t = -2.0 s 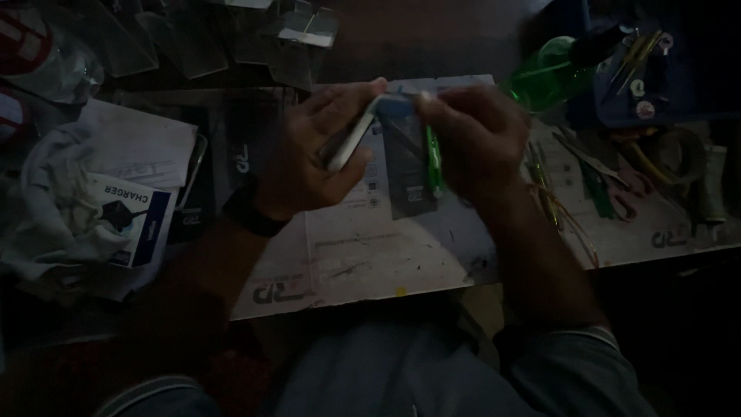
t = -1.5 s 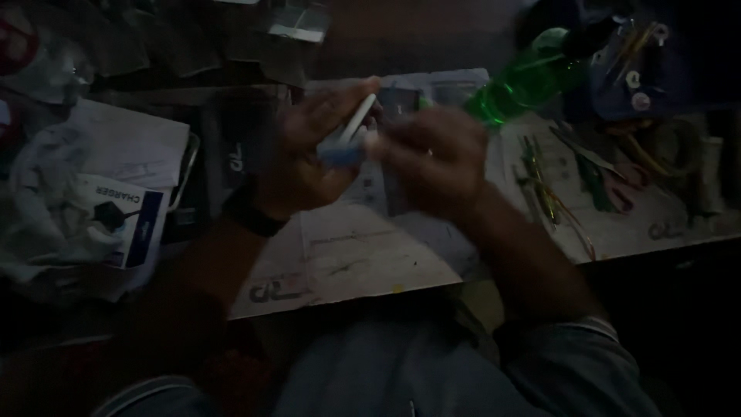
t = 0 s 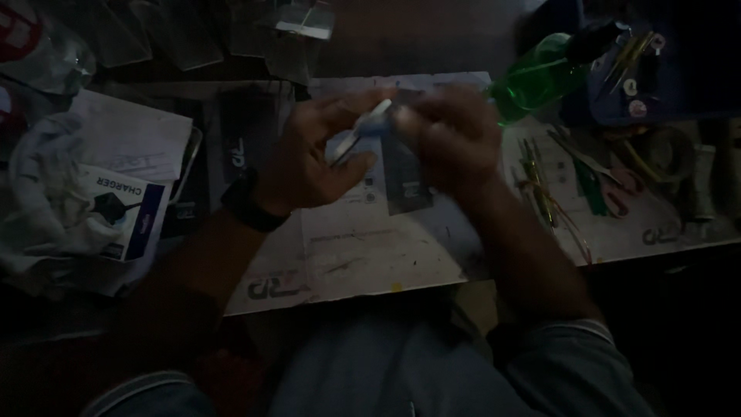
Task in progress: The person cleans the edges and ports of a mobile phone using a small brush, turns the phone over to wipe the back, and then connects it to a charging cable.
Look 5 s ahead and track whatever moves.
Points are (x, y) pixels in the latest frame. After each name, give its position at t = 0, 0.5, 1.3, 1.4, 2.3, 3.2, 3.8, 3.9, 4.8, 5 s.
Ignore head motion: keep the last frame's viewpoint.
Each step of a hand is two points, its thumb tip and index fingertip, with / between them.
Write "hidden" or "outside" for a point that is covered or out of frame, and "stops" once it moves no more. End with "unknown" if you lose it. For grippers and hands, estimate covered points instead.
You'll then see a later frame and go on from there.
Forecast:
smartphone with black screen and light frame: (360, 132) (351, 135) (358, 124) (348, 124) (355, 110) (350, 118) (339, 107) (348, 110) (327, 137) (323, 141)
blue toothbrush: (405, 118) (414, 105) (389, 131) (429, 81) (374, 133) (413, 86) (385, 130) (381, 130) (397, 99) (395, 97)
left hand: (372, 156)/(387, 93) (368, 150)/(381, 91) (365, 149)/(380, 90) (363, 144)/(374, 82) (342, 179)/(371, 84) (377, 150)/(381, 78) (367, 136)/(360, 69) (371, 138)/(364, 70) (329, 93)/(344, 91) (329, 92)/(338, 91)
right hand: (398, 129)/(399, 115) (404, 114)/(398, 95) (400, 129)/(382, 123) (420, 85)/(419, 72) (376, 131)/(365, 125) (404, 94)/(398, 78) (385, 134)/(370, 125) (388, 134)/(374, 128) (395, 101)/(385, 89) (398, 98)/(386, 88)

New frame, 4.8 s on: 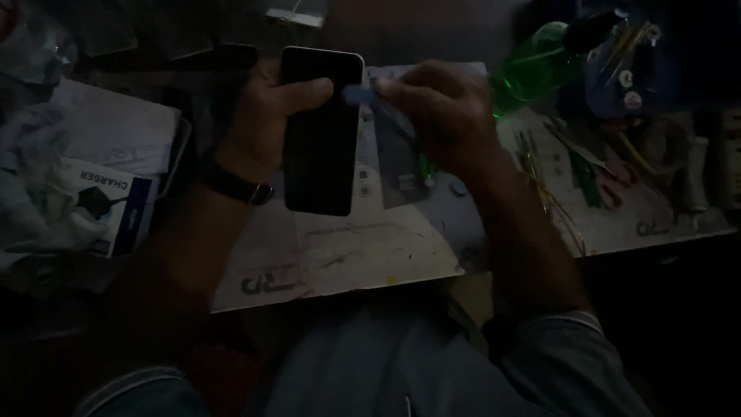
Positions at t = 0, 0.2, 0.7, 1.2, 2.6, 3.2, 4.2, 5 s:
smartphone with black screen and light frame: (322, 131) (318, 135) (312, 140) (312, 143) (306, 140) (310, 143) (309, 145) (334, 136)
blue toothbrush: (394, 93) (391, 90) (376, 115) (376, 122) (356, 171) (362, 170) (396, 90) (375, 197)
right hand: (392, 95)/(381, 82) (394, 91)/(382, 81) (384, 112)/(368, 114) (372, 119)/(360, 114) (369, 173)/(350, 169) (373, 161)/(357, 168) (392, 101)/(384, 90) (376, 191)/(350, 194)

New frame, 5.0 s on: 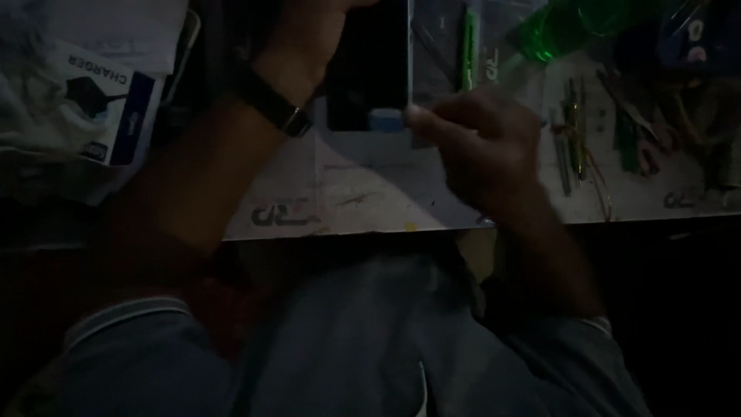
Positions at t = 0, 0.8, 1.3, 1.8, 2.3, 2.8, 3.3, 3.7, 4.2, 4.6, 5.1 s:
smartphone with black screen and light frame: (368, 52) (388, 48) (378, 23) (385, 33) (388, 35) (374, 38) (368, 25) (381, 35) (410, 58) (420, 62) (383, 58)
blue toothbrush: (426, 122) (408, 141) (389, 122) (416, 33) (406, 71) (418, 17) outside outside outside outside outside
left hand: outside outside outside outside outside outside outside outside (444, 62)/outside (434, 92)/outside (410, 72)/outside
right hand: (426, 117)/(400, 113) (408, 136)/(388, 126) (393, 123)/(368, 113) (389, 70)/(370, 53) (382, 82)/(362, 64) (424, 16)/(419, 3) outside outside outside outside outside

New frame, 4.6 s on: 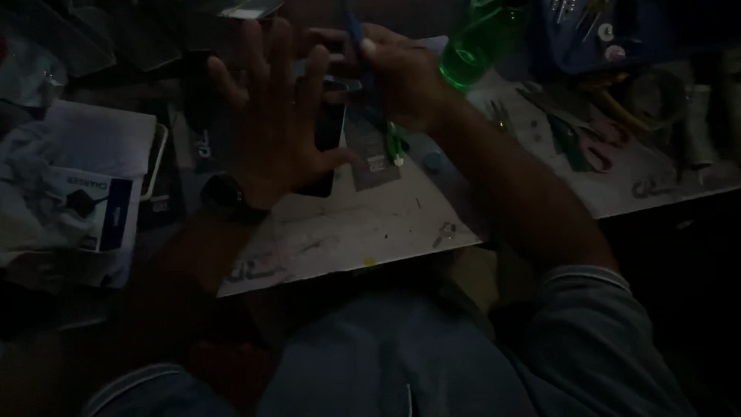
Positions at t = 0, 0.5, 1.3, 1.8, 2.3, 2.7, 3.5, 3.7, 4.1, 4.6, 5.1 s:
smartphone with black screen and light frame: (324, 130) (314, 134) (298, 144) (301, 131) (282, 133) (274, 145) (277, 146) (274, 152) (279, 148) (274, 142) (276, 141)
blue toothbrush: (361, 52) (316, 81) (326, 67) (320, 58) (334, 106) (343, 135) (310, 145) (309, 162) (304, 190) (312, 160) (316, 149)
left hand: (350, 148)/(315, 59) (337, 138)/(287, 82) (324, 143)/(301, 119) (303, 116)/(299, 118) (267, 87)/(301, 76) (256, 83)/(293, 87) (266, 86)/(305, 96) (263, 91)/(302, 99) (268, 90)/(304, 100) (228, 66)/(308, 89) (230, 66)/(307, 95)
right hand: (370, 54)/(339, 53) (332, 84)/(327, 70) (332, 69)/(329, 68) (332, 60)/(321, 54) (374, 48)/(363, 36) (360, 138)/(343, 125) (324, 151)/(310, 147) (323, 156)/(313, 154) (329, 165)/(312, 161) (332, 136)/(320, 126) (334, 127)/(323, 122)

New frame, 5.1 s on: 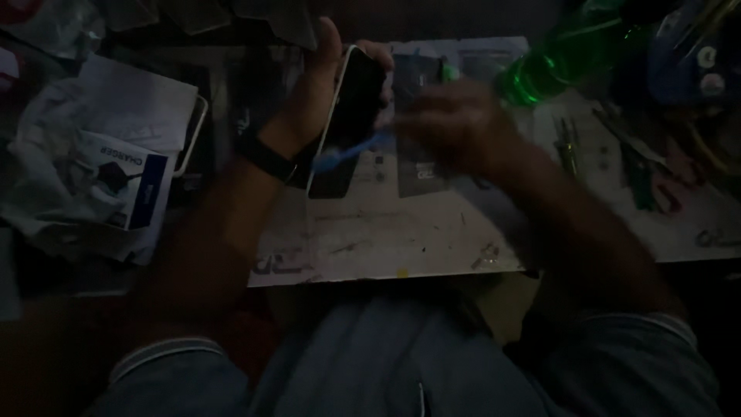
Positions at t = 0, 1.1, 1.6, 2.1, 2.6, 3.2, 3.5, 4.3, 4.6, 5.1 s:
blue toothbrush: (388, 137) (423, 56) (436, 58) (436, 72) (394, 115) (379, 145) (377, 156) (372, 167) (379, 148) (381, 136)
left hand: (316, 31)/(387, 73) (315, 18)/(399, 68) (313, 14)/(400, 59) (310, 20)/(393, 64) (313, 38)/(393, 64) (339, 52)/(389, 71) (335, 41)/(383, 58) (330, 14)/(390, 62) (331, 14)/(391, 64) (333, 21)/(393, 64)
right hand: (412, 114)/(402, 108) (440, 60)/(437, 46) (445, 72)/(441, 52) (445, 84)/(439, 65) (415, 117)/(403, 102) (398, 154)/(383, 144) (392, 166)/(379, 150) (401, 143)/(384, 140) (405, 141)/(384, 129) (405, 135)/(386, 123)

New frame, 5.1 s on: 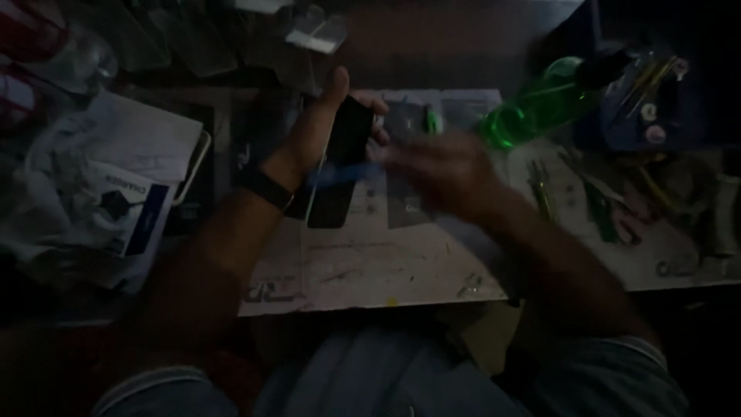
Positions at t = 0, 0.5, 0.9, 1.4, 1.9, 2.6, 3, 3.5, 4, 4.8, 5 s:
smartphone with black screen and light frame: (340, 162) (340, 158) (339, 158) (339, 159) (346, 156) (342, 151) (334, 146) (341, 147) (351, 149) (385, 166) (388, 116)
blue toothbrush: (377, 169) (374, 170) (370, 200) (376, 167) (428, 114) (450, 126) (433, 139) (439, 167) (438, 146) (396, 164) (491, 108)
left hand: (339, 72)/(387, 109) (336, 84)/(387, 109) (334, 84)/(381, 109) (312, 73)/(390, 105) (361, 106)/(396, 111) (350, 102)/(380, 111) (336, 88)/(363, 86) (340, 91)/(366, 94) (341, 91)/(372, 96) (398, 201)/(424, 151) (393, 154)/(413, 86)
right hand: (398, 169)/(382, 158) (393, 170)/(382, 160) (388, 192)/(374, 183) (395, 158)/(388, 143) (432, 127)/(429, 112) (465, 134)/(457, 121) (455, 147)/(446, 137) (464, 180)/(444, 167) (457, 151)/(446, 137) (418, 155)/(411, 137) (477, 127)/(481, 87)

